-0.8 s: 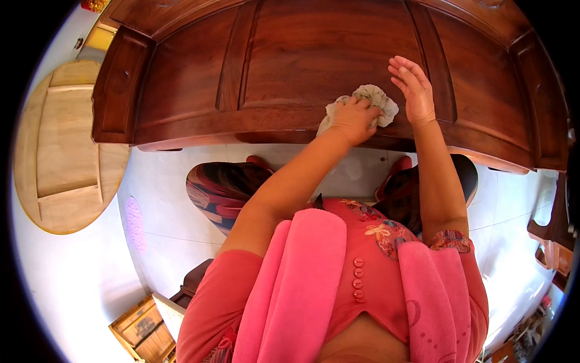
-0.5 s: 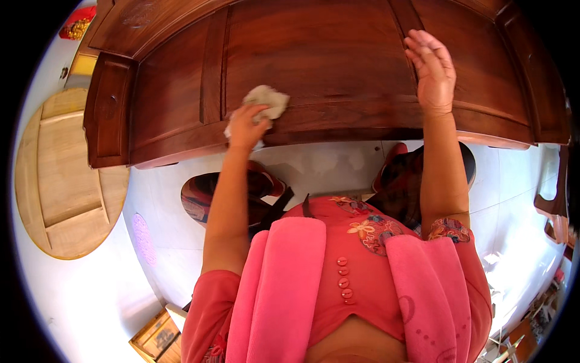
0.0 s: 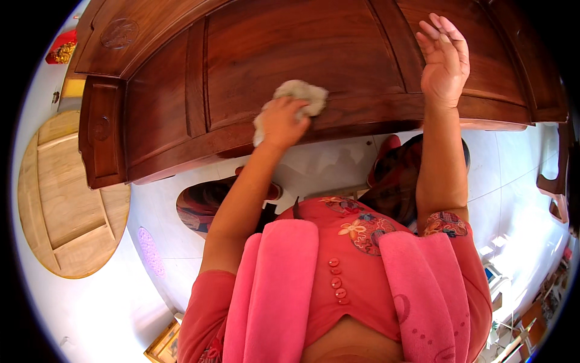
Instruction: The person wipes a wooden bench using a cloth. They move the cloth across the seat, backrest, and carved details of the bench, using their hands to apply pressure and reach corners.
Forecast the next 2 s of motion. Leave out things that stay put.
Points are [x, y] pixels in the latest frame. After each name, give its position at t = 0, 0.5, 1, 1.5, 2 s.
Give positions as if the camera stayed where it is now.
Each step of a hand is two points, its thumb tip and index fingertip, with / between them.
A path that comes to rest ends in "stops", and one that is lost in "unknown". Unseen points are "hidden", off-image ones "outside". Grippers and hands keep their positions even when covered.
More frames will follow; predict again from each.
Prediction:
off-white cleaning cloth: [294, 103] [322, 99] [199, 109] [196, 88] [200, 130]
left hand: [303, 117]/[305, 103] [329, 118]/[335, 103] [207, 112]/[200, 102] [205, 88]/[196, 80] [209, 137]/[201, 126]
right hand: [445, 35]/[442, 19] [412, 32]/[409, 21] [401, 40]/[394, 31] [362, 47]/[357, 37] [357, 51]/[352, 40]

